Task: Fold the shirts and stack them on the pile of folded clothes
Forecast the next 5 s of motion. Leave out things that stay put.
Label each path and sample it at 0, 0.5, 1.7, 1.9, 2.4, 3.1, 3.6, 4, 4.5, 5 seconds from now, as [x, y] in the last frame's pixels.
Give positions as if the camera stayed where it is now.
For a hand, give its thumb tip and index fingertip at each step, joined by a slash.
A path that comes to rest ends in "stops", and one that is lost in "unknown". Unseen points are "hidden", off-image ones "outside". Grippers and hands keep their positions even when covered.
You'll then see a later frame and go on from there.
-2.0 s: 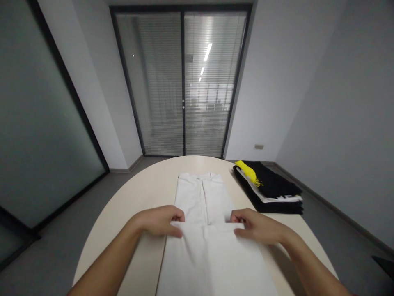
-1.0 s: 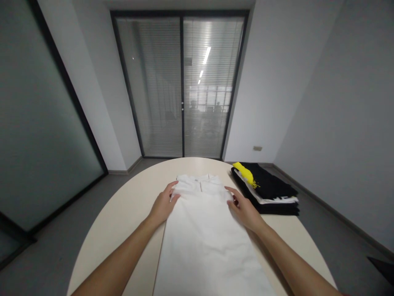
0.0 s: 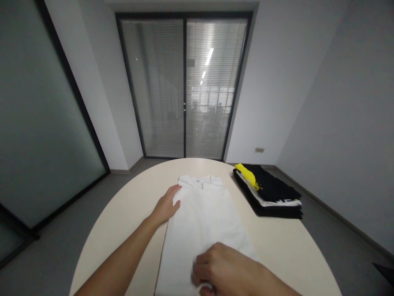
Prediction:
white shirt: [204, 234] [203, 233] [206, 238] [207, 239] [205, 242] [205, 240] [204, 245] [204, 245] [204, 243] [204, 238]
left hand: [178, 201]/[181, 187] [183, 208]/[183, 208] [178, 204]/[179, 189] [179, 205]/[182, 191] [175, 216]/[181, 205] [176, 197]/[178, 188] [191, 208]/[194, 193] [195, 216]/[194, 202] [181, 202]/[180, 194] [178, 201]/[181, 195]

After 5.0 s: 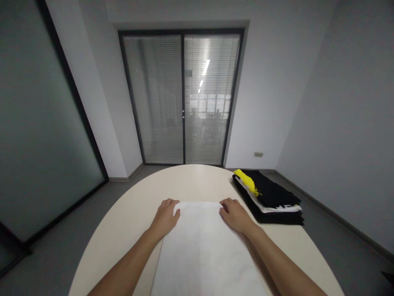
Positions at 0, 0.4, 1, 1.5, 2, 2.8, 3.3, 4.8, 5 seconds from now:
white shirt: [204, 248] [204, 250] [203, 251] [204, 250] [204, 248] [205, 245] [207, 231] [204, 242] [204, 241]
left hand: [177, 210]/[180, 203] [175, 212]/[181, 205] [175, 213]/[182, 206] [176, 210]/[180, 202] [179, 205]/[178, 205] [177, 198]/[176, 193] [180, 197]/[179, 192] [180, 253]/[186, 210] [180, 241]/[183, 207]
right hand: [222, 209]/[220, 205] [223, 211]/[219, 206] [222, 212]/[219, 203] [224, 212]/[221, 207] [226, 208]/[226, 207] [235, 198]/[231, 196] [234, 198]/[231, 195] [221, 251]/[212, 214] [223, 230]/[218, 212]

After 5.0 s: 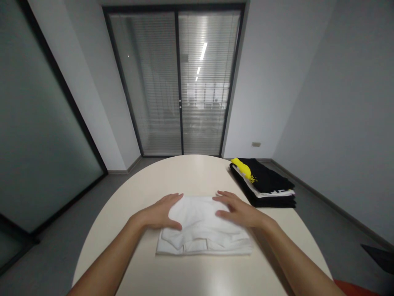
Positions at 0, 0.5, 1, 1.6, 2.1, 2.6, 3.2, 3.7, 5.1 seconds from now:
white shirt: [201, 225] [203, 213] [199, 211] [201, 212] [200, 209] [202, 209] [202, 210] [203, 210] [205, 209]
left hand: [178, 225]/[181, 195] [175, 194]/[176, 187] [189, 224]/[196, 209] [185, 229]/[190, 217] [186, 209]/[189, 209] [187, 205]/[190, 206] [189, 226]/[188, 218] [194, 223]/[194, 225] [191, 218]/[193, 199]
right hand: [220, 215]/[215, 198] [227, 192]/[225, 187] [209, 213]/[204, 195] [214, 228]/[206, 208] [204, 222]/[196, 220] [203, 227]/[191, 219] [213, 235]/[204, 229] [221, 226]/[213, 222] [220, 199]/[223, 198]

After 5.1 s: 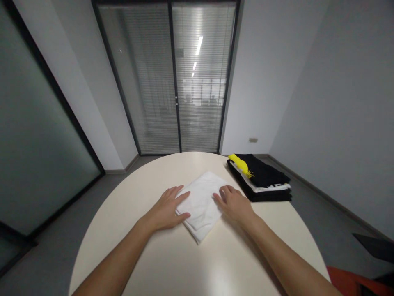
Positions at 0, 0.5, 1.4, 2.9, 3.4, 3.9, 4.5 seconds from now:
white shirt: [203, 205] [208, 212] [213, 213] hidden hidden [251, 170] [260, 170]
left hand: [188, 214]/[190, 195] [192, 212]/[196, 199] [203, 223]/[205, 202] [192, 204]/[190, 193] stops

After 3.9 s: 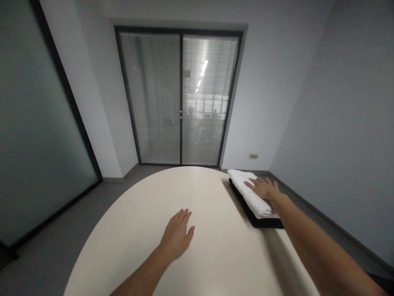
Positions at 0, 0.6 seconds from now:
white shirt: [254, 192] [264, 195]
right hand: [246, 182]/[249, 179] [204, 226]/[205, 209]

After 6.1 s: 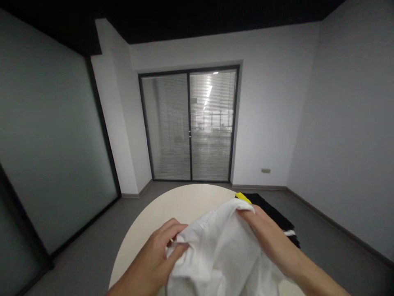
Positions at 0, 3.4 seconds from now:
white shirt: [222, 253] [182, 237]
left hand: [190, 245]/[194, 239] [189, 246]/[183, 224]

